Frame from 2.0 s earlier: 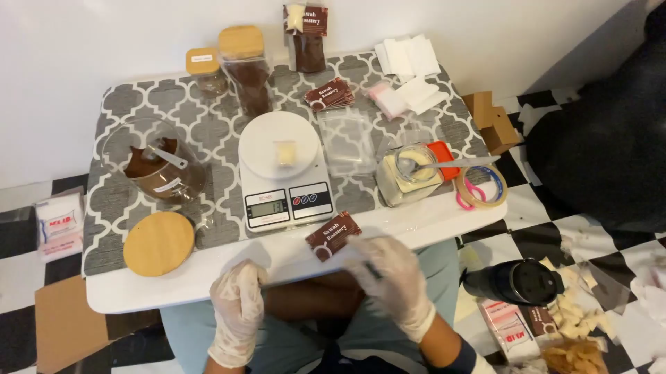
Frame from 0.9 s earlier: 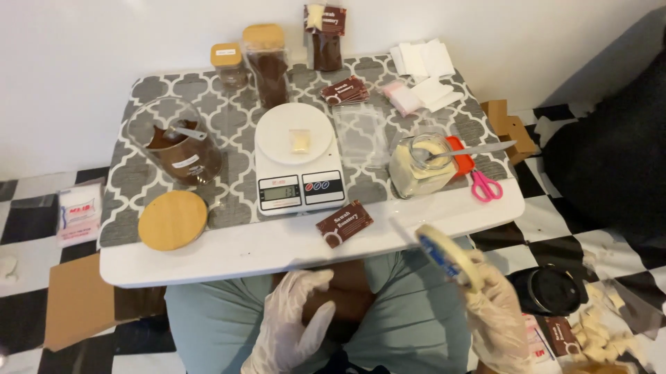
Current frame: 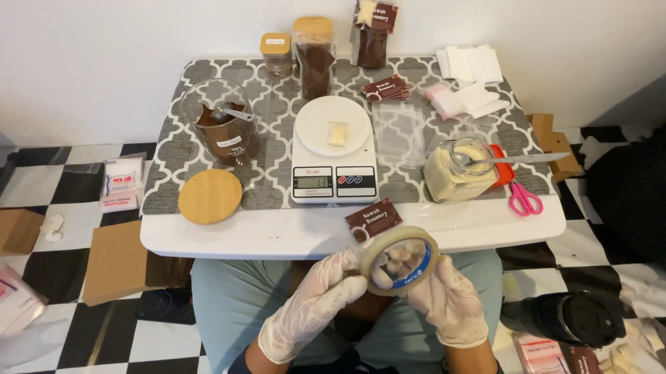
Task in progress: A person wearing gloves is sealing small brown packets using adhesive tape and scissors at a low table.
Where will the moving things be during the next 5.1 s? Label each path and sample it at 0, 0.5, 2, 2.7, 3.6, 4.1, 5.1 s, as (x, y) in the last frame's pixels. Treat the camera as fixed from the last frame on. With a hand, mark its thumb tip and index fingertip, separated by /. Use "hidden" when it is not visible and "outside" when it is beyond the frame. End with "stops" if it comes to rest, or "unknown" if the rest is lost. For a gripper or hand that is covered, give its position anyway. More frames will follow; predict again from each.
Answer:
clear adhesive tape roll with blue core: (399, 261) (383, 239) (385, 258) (359, 234) (375, 249) (374, 255) (364, 246)
left hand: (362, 285)/(382, 275) (347, 247)/(370, 229) (350, 258)/(364, 219) (320, 226)/(335, 212) (318, 248)/(327, 225) (342, 263)/(360, 267) (357, 291)/(379, 247)
right hand: (443, 264)/(412, 244) (412, 297)/(396, 251) (418, 264)/(391, 277) (421, 260)/(390, 229) (399, 263)/(389, 248) (394, 268)/(406, 236) (387, 261)/(392, 252)

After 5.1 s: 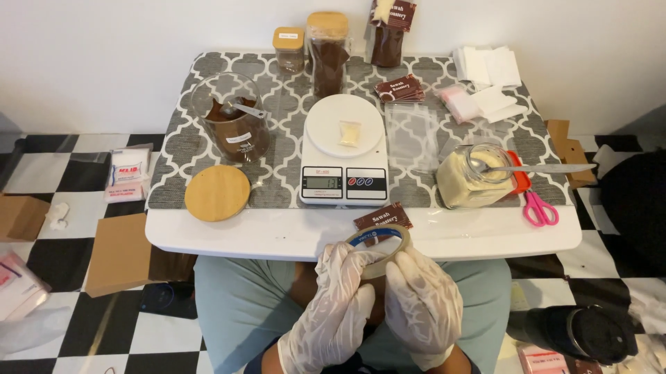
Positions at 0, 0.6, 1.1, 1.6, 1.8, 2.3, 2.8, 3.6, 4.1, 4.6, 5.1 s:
clear adhesive tape roll with blue core: (376, 251) (381, 253) (383, 261) (379, 260) (382, 260) (373, 257) (382, 263) (375, 259) (377, 253) (362, 238) (362, 240)
left hand: (366, 296)/(390, 252) (347, 296)/(379, 263) (365, 281)/(384, 283) (363, 287)/(379, 291) (362, 287)/(378, 291) (366, 299)/(380, 289) (355, 288)/(374, 297) (363, 280)/(361, 282) (361, 284)/(383, 248) (374, 283)/(376, 257) (376, 285)/(377, 264)
right hand: (397, 266)/(403, 257) (394, 266)/(406, 224) (407, 253)/(414, 244) (408, 256)/(411, 253) (412, 260)/(414, 254) (401, 286)/(411, 263) (405, 273)/(413, 237) (395, 264)/(402, 247) (392, 263)/(402, 245) (389, 267)/(390, 261) (387, 275)/(385, 271)

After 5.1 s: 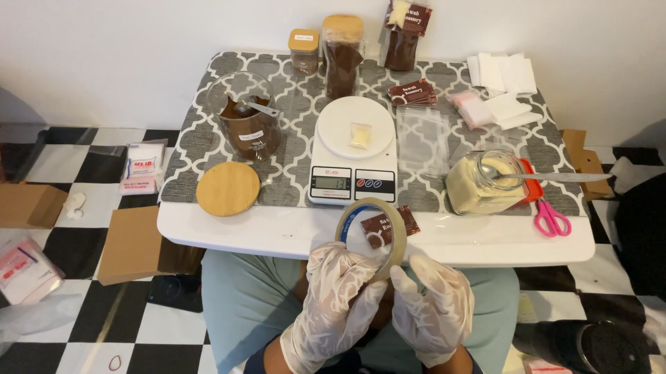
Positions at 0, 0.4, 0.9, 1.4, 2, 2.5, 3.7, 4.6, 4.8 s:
clear adhesive tape roll with blue core: (370, 240) (370, 242) (370, 246) (375, 248) (386, 266) (396, 274) (391, 268) stops
left hand: (383, 285)/(386, 264) (384, 284)/(385, 266) (395, 291)/(388, 270) (394, 291)/(391, 275) (394, 312)/(400, 294) (390, 318)/(396, 301) (374, 289)/(387, 296) (375, 289)/(382, 291) (375, 293)/(377, 293)
right hand: (394, 276)/(392, 272) (397, 278)/(397, 266) (398, 282)/(397, 271) (400, 278)/(399, 274) (409, 264)/(421, 253) (406, 260)/(425, 249) (409, 254)/(421, 249) (411, 250)/(417, 253) (416, 255)/(419, 256)

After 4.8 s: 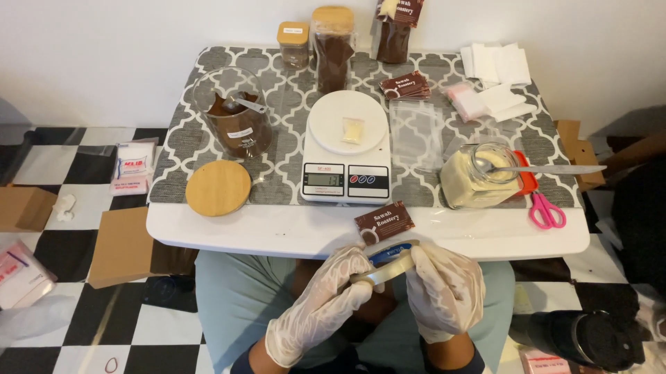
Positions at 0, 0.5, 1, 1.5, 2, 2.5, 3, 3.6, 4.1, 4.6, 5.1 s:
clear adhesive tape roll with blue core: (385, 263) (381, 269) (368, 274) (362, 277) (360, 275) (359, 266) (364, 268) (374, 264) (375, 264) (358, 246) (357, 241)
left hand: (368, 291)/(371, 290) (348, 279)/(352, 295) (327, 266)/(330, 269) (336, 266)/(329, 275) (327, 259)/(322, 272) (319, 256)/(328, 254) (333, 256)/(348, 251) (328, 243)/(347, 235) (353, 268)/(370, 272) (372, 277)/(375, 272) (375, 273)/(377, 262)
right hand: (410, 251)/(413, 252) (406, 257)/(418, 261) (387, 279)/(414, 291) (383, 293)/(392, 310) (382, 288)/(399, 304) (383, 275)/(393, 298) (388, 278)/(391, 287) (392, 276)/(417, 282) (390, 268)/(403, 274) (385, 265)/(398, 260) (391, 263)/(396, 252)

